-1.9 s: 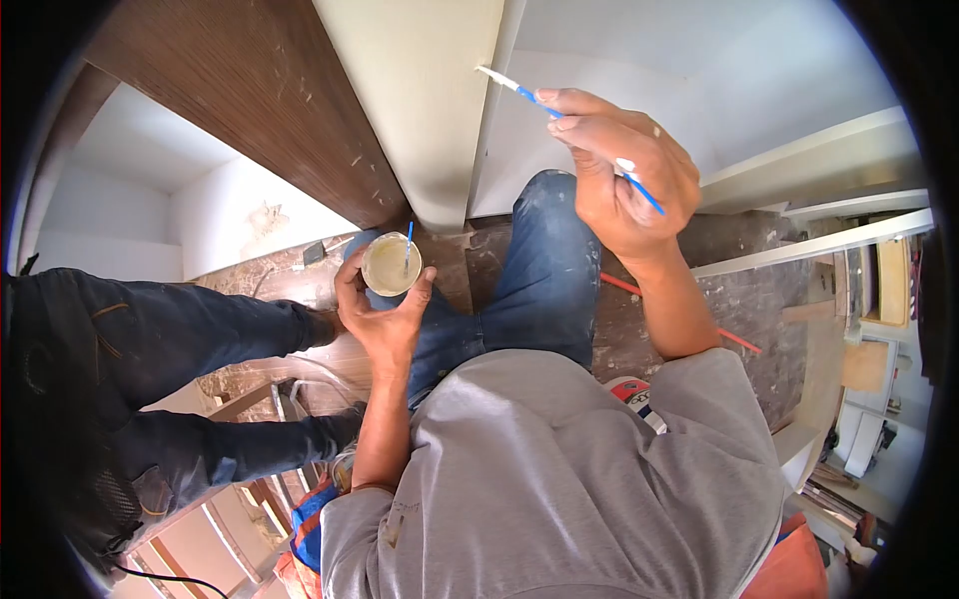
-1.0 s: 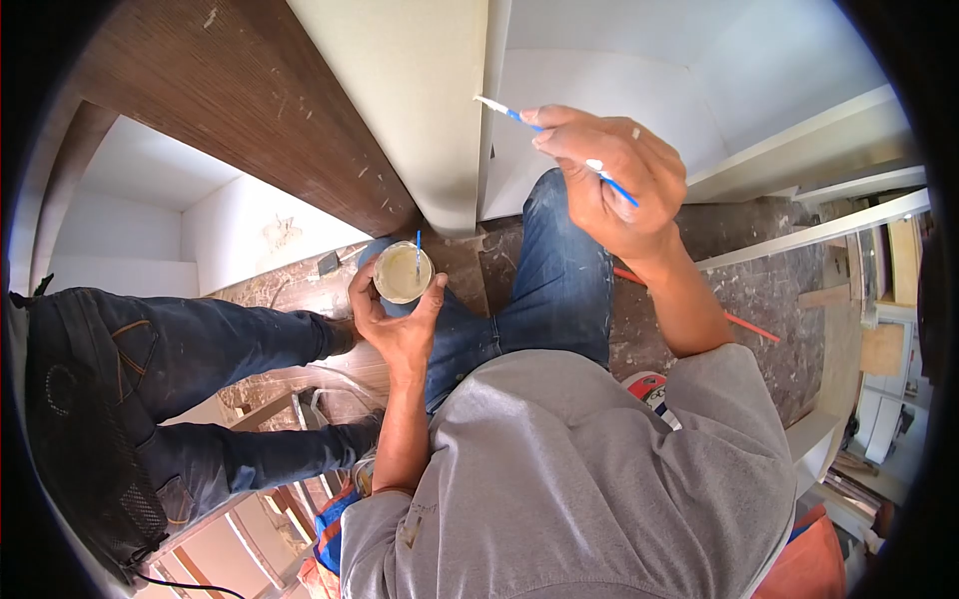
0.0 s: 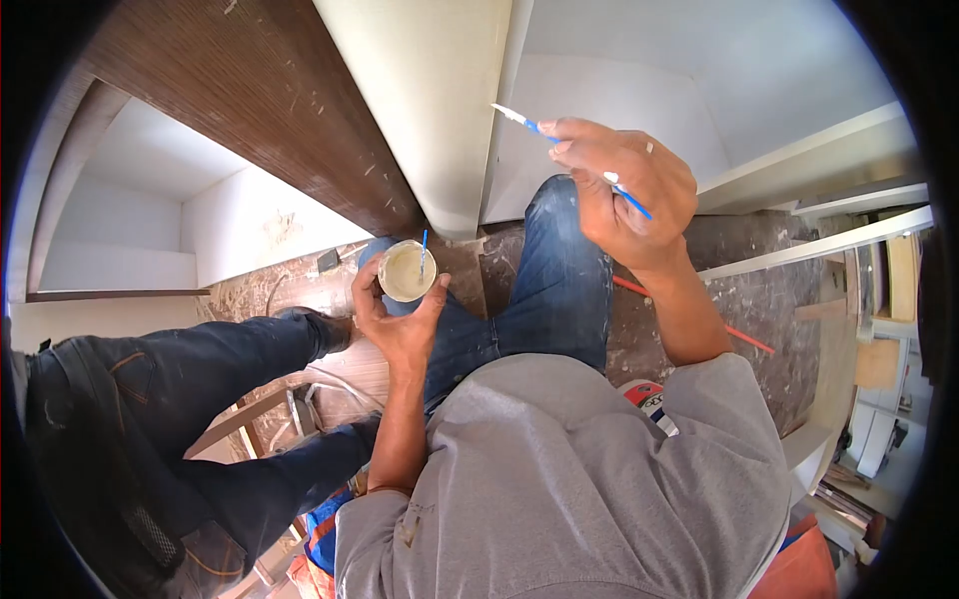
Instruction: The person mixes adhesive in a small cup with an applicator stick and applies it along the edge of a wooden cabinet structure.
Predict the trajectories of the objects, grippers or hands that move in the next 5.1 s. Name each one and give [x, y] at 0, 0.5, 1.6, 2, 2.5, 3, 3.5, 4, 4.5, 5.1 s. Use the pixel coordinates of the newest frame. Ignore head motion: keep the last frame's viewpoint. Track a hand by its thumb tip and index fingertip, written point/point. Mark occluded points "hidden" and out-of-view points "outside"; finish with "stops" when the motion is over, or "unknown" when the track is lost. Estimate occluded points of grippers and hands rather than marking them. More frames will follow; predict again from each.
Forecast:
small cup of cream adhesive: [406, 273] [428, 258] [472, 239] [460, 227] [450, 237] [443, 244] [441, 247] stops
thin blue applicator brush: [574, 151] [569, 205] [530, 216] [633, 121] [629, 90] [627, 109] [637, 105] [656, 97] [650, 90] [635, 112]
left hand: [443, 279]/[381, 258] [452, 267]/[402, 242] [482, 256]/[439, 222] [491, 245]/[429, 212] [480, 252]/[423, 221] [476, 258]/[419, 228] [476, 256]/[418, 230] stops
right hand: [575, 150]/[568, 151] [552, 204]/[561, 198] [520, 219]/[516, 209] [648, 127]/[655, 117] [621, 88]/[628, 81] [615, 103]/[629, 100] [623, 103]/[636, 103] [637, 94]/[656, 97] [629, 90]/[648, 91] [608, 104]/[628, 108]

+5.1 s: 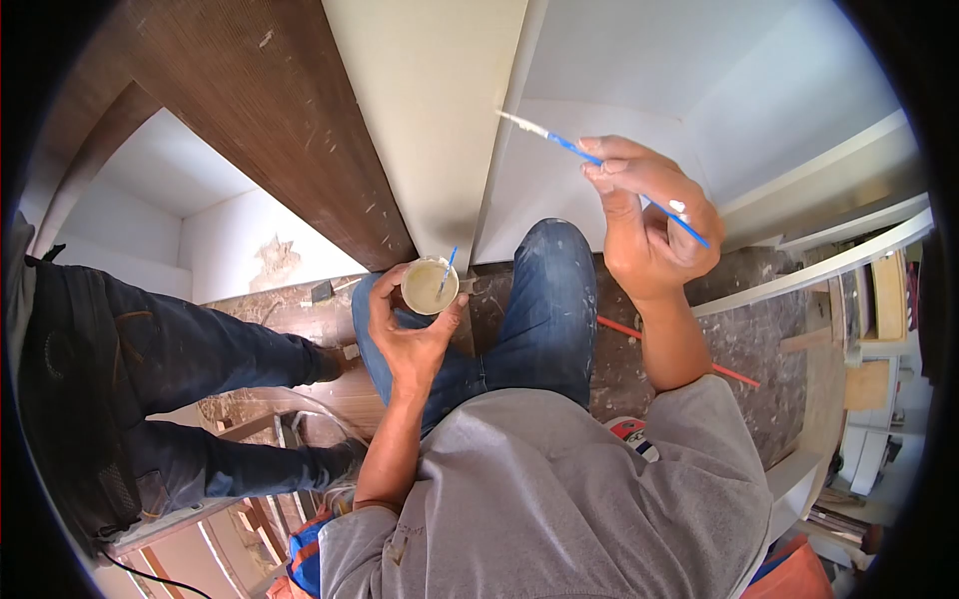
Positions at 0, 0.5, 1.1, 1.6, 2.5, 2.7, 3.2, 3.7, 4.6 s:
thin blue applicator brush: [607, 166] [607, 164] [605, 176] [597, 178] [571, 182] [563, 182] [562, 173] [554, 176] [555, 185]
right hand: [585, 159]/[600, 164] [587, 159]/[602, 164] [588, 169]/[599, 174] [583, 170]/[592, 175] [558, 177]/[567, 178] [544, 178]/[558, 177] [547, 169]/[558, 162] [542, 168]/[555, 167] [546, 177]/[558, 180]

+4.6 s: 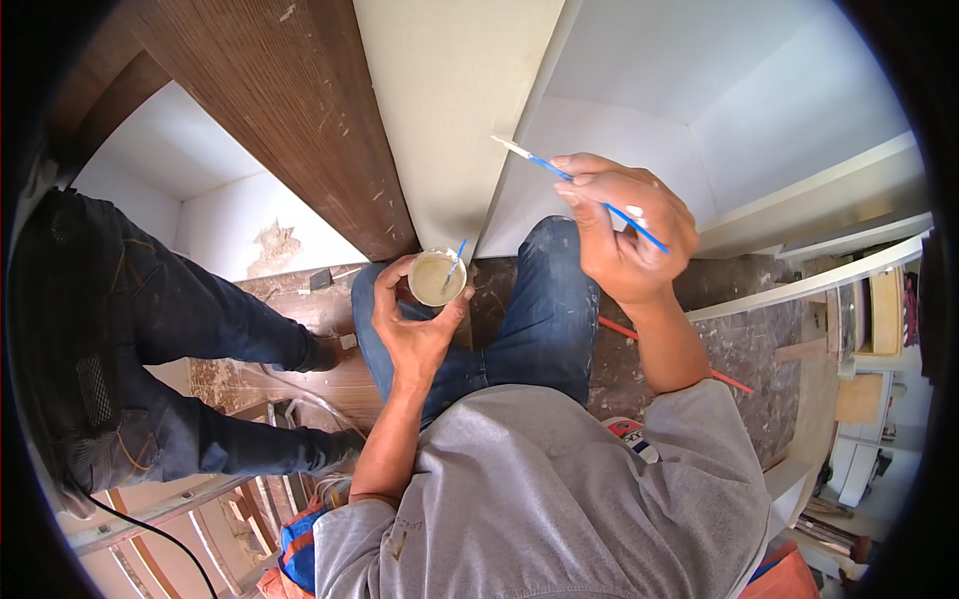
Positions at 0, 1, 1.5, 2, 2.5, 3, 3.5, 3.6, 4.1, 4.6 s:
small cup of cream adhesive: [436, 279] [439, 276] [440, 277] [440, 278] [460, 273] [466, 279] [452, 266] [452, 262] [464, 252] [451, 266]
thin blue applicator brush: [581, 184] [589, 157] [604, 156] [616, 160] [521, 275] [497, 284] [552, 251] [560, 239] [566, 217] [637, 162]
left hand: [466, 289]/[415, 263] [467, 286]/[419, 259] [468, 286]/[420, 259] [468, 288]/[420, 260] [470, 286]/[428, 255] [481, 286]/[439, 257] [472, 280]/[424, 249] [475, 278]/[426, 248] [493, 269]/[435, 234] [482, 280]/[427, 247]
right hand: [571, 175]/[586, 180] [575, 155]/[591, 158] [586, 152]/[603, 157] [599, 150]/[621, 158] [509, 278]/[512, 270] [490, 282]/[485, 275] [543, 254]/[554, 242] [557, 241]/[570, 229] [582, 212]/[594, 205] [633, 169]/[660, 166]

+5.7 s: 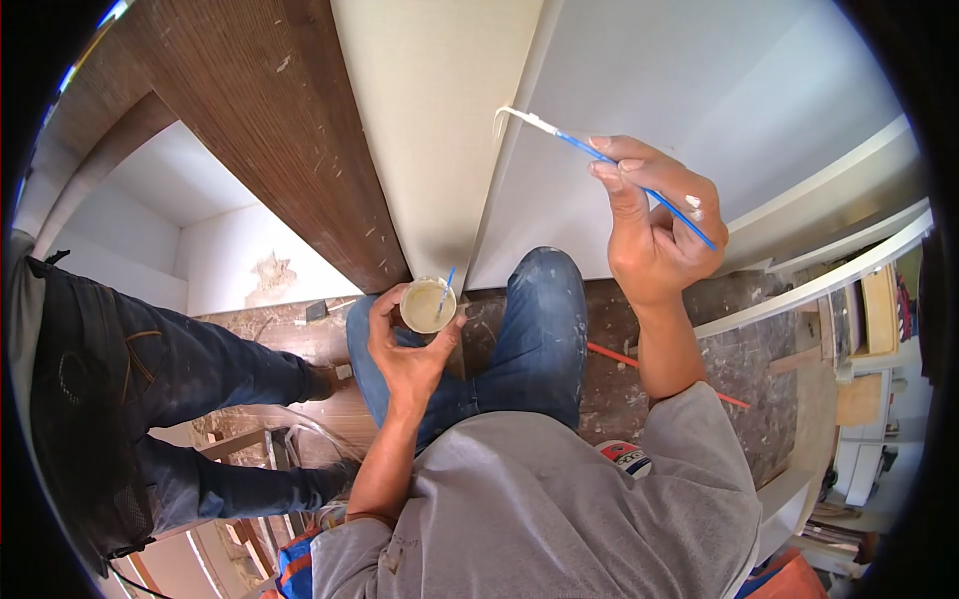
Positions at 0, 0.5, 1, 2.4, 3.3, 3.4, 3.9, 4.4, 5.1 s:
thin blue applicator brush: [611, 162] [605, 181] [589, 192] [616, 162] [610, 187] [614, 173] [623, 186] [594, 187] [611, 188]
right hand: [600, 162]/[627, 163] [598, 178]/[616, 180] [580, 188]/[600, 190] [604, 159]/[628, 161] [597, 179]/[625, 178] [599, 171]/[626, 170] [616, 187]/[641, 190] [586, 183]/[598, 185] [601, 184]/[609, 193]

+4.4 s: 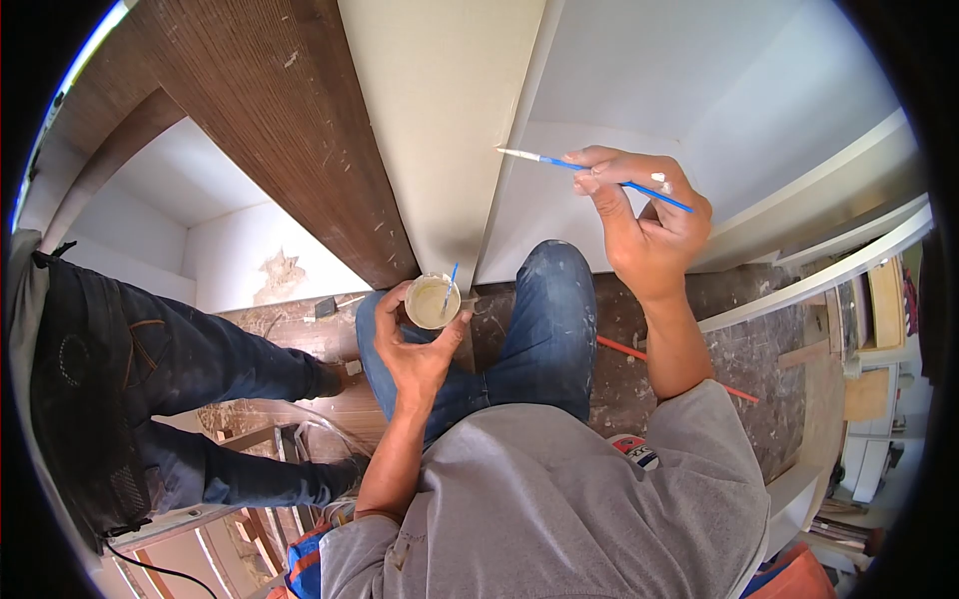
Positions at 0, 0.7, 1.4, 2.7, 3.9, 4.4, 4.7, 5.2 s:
thin blue applicator brush: [598, 172] [613, 171] [641, 145] [621, 156] [632, 137] [589, 188] [615, 150] [590, 192]
right hand: [590, 169]/[601, 170] [604, 169]/[612, 177] [628, 142]/[647, 146] [608, 151]/[625, 157] [619, 135]/[642, 145] [581, 180]/[594, 190] [603, 147]/[620, 159] [582, 182]/[594, 192]

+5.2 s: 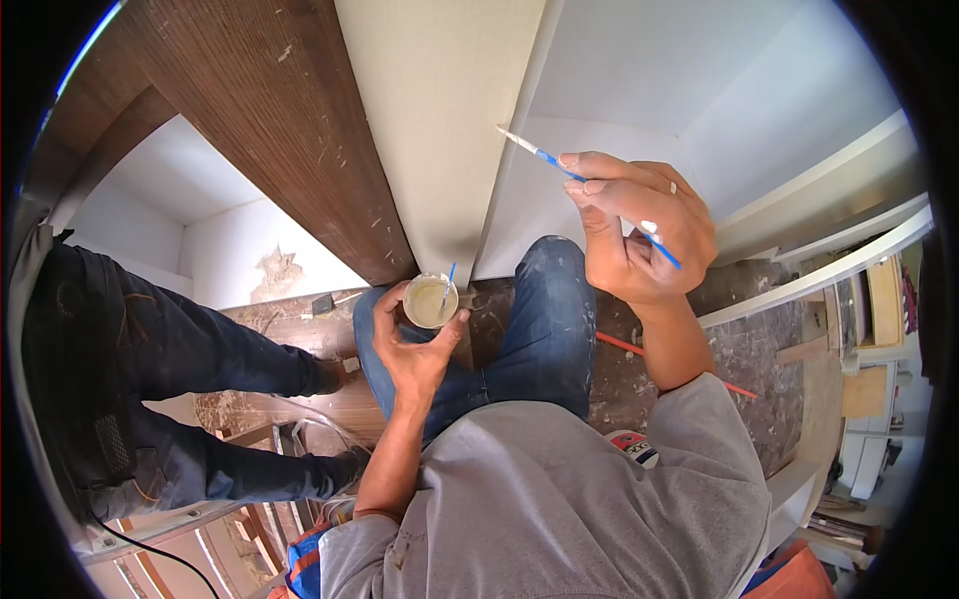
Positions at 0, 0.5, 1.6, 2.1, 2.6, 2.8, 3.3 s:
small cup of cream adhesive: [430, 301] [432, 305] [430, 304] [429, 305] [429, 302] [437, 297] [499, 281]
thin blue applicator brush: [590, 184] [621, 195] [599, 193] [591, 193] [570, 205] [599, 181] [603, 220]
left hand: [463, 312]/[409, 287] [465, 316]/[410, 290] [464, 314]/[411, 289] [462, 315]/[409, 291] [463, 313]/[411, 289] [470, 310]/[421, 283] [515, 293]/[493, 266]
right hand: [582, 174]/[594, 183] [607, 180]/[629, 198] [584, 178]/[602, 190] [584, 181]/[595, 191] [564, 197]/[575, 203] [590, 178]/[602, 188] [617, 224]/[625, 219]

